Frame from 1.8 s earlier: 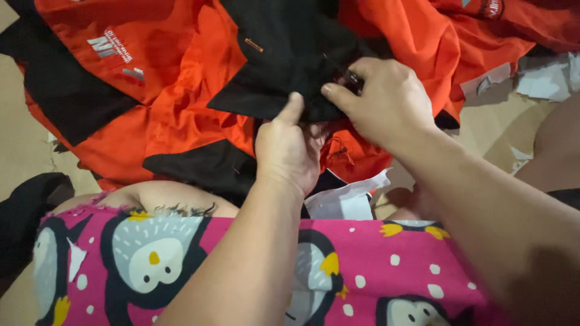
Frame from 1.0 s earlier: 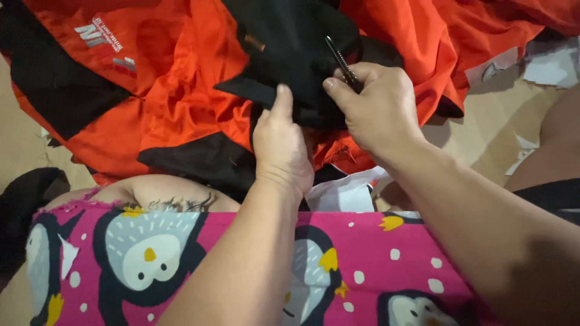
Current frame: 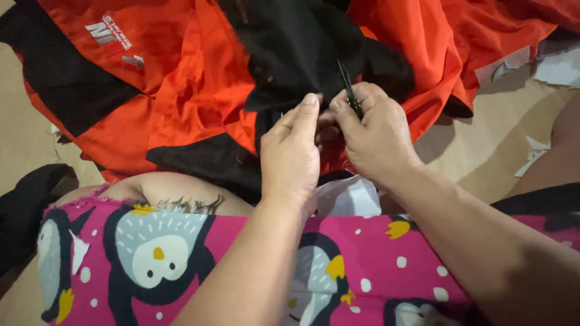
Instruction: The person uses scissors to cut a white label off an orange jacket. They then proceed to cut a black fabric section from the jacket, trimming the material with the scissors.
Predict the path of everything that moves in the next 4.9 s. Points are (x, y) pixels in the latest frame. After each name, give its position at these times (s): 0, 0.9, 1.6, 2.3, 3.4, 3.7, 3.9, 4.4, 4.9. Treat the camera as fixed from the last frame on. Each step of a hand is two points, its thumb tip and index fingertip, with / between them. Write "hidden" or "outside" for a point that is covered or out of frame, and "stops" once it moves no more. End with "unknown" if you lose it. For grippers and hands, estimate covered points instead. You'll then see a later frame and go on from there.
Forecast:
orange and black jacket: (267, 71) (266, 71) (267, 70) (266, 73) (265, 70) (266, 69) (262, 69) (263, 74) (251, 70)
black thread snip scissors: (352, 95) (352, 123) (344, 108) (343, 107) (376, 91) (389, 45) (383, 67) (363, 131) (293, 77)
left hand: (314, 99)/(328, 99) (312, 116)/(312, 110) (309, 117)/(312, 113) (312, 119)/(312, 114) (287, 71)/(311, 65) (278, 62)/(298, 56) (246, 58)/(276, 48) (229, 37)/(216, 30) (247, 89)/(253, 77)
right hand: (338, 102)/(335, 114) (346, 100)/(327, 135) (333, 92)/(327, 114) (333, 95)/(329, 114) (349, 102)/(363, 114) (353, 53)/(362, 67) (362, 71)/(365, 70) (371, 138)/(354, 128) (273, 87)/(265, 49)

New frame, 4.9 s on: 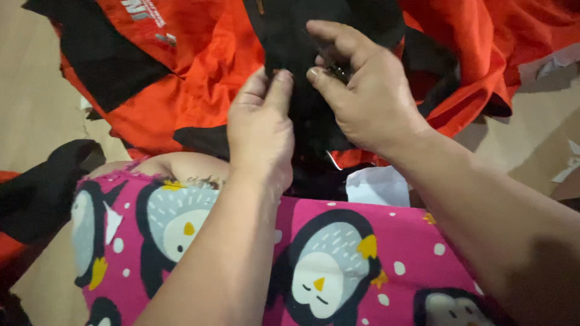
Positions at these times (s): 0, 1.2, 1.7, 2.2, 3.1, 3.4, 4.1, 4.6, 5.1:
black thread snip scissors: (333, 63) (320, 104) (338, 116) (414, 74) (450, 41) (415, 90) (410, 84) (444, 76) (490, 67)
left hand: (285, 73)/(291, 62) (244, 95)/(250, 94) (246, 65)/(256, 62) (315, 68)/(315, 95) (371, 80)/(356, 95) (364, 61)/(372, 73) (373, 76)/(381, 79) (372, 71)/(326, 51) (404, 67)/(386, 21)
right hand: (312, 73)/(308, 32) (317, 114)/(303, 102) (310, 155)/(331, 103) (379, 83)/(399, 103) (446, 59)/(449, 35) (402, 94)/(404, 68) (405, 94)/(412, 68) (409, 84)/(424, 74) (448, 83)/(457, 99)

